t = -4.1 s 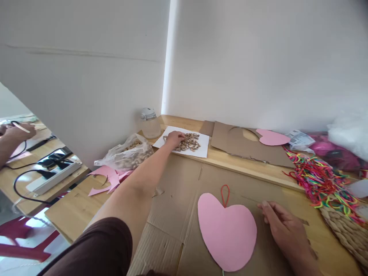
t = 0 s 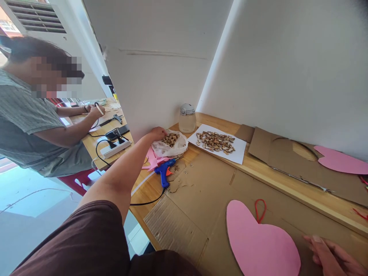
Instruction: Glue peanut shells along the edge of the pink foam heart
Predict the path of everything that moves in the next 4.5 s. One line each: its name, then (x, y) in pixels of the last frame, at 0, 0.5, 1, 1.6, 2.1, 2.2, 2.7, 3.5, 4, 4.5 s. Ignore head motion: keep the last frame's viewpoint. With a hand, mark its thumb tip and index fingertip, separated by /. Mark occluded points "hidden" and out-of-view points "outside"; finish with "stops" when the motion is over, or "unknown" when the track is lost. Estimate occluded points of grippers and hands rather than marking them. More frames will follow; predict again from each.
left hand: (166, 137)/(167, 136) (170, 135)/(167, 135) (170, 132)/(167, 131) (172, 133)/(169, 134) (173, 128)/(169, 133) (178, 136)/(171, 138) (175, 136)/(173, 137) (157, 175)/(161, 169) stops

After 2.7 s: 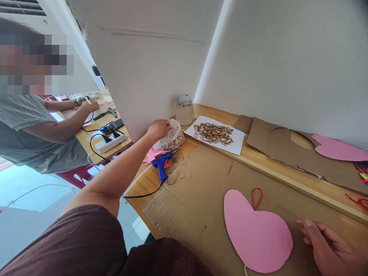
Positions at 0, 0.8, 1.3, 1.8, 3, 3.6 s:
left hand: (171, 128)/(170, 129) (154, 168)/(158, 162) (154, 166)/(158, 161) (153, 167)/(155, 162) (155, 168)/(157, 164) (156, 159)/(159, 159)
right hand: (302, 222)/(298, 222) (301, 223)/(297, 223) (300, 222)/(297, 223) (296, 213)/(290, 212) (186, 178)/(183, 175) (158, 196)/(154, 179)

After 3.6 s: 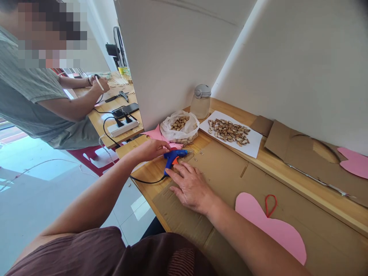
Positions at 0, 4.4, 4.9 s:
blue hot glue gun: (171, 157) (183, 176) (183, 176)
peanut in its shell: hidden (211, 139) (204, 202)
left hand: (170, 151)/(171, 150) (211, 139)/(210, 134) (204, 209)/(193, 193)
right hand: (170, 188)/(167, 171) (334, 245)/(322, 236) (203, 212)/(198, 186)

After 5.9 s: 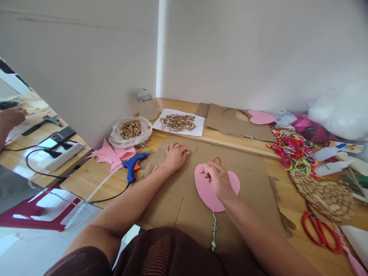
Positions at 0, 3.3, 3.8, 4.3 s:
peanut in its shell: (205, 168) (213, 173) (214, 173) (223, 171)
right hand: (205, 165)/(203, 175) (210, 174)/(210, 180) (211, 174)/(214, 183) (221, 175)/(220, 183)

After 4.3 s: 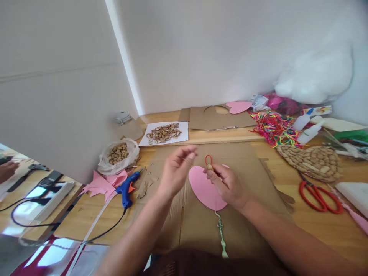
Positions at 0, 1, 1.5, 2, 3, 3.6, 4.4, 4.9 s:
right hand: (209, 172)/(211, 181) (209, 176)/(218, 185) (206, 175)/(211, 186) (206, 172)/(212, 182) (204, 172)/(208, 184) (203, 174)/(208, 182) (206, 175)/(212, 184) (203, 175)/(204, 182)

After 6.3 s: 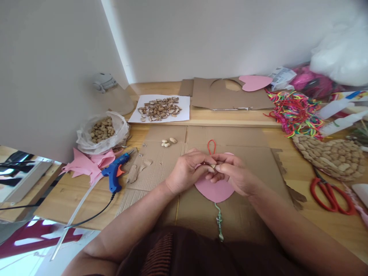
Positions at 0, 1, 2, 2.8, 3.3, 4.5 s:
peanut in its shell: (212, 166) (211, 167) (210, 165) (209, 163) (202, 153) (219, 163)
peanut shell half: hidden hidden hidden hidden (230, 145) (222, 143)
left hand: (213, 166)/(216, 165) (212, 166)/(215, 165) (211, 168)/(212, 166) (210, 159)/(209, 157) (204, 151)/(203, 149) (195, 142)/(197, 138)
right hand: (211, 169)/(206, 162) (211, 168)/(207, 161) (211, 171)/(201, 166) (208, 159)/(203, 158) (232, 145)/(227, 144) (222, 147)/(210, 152)

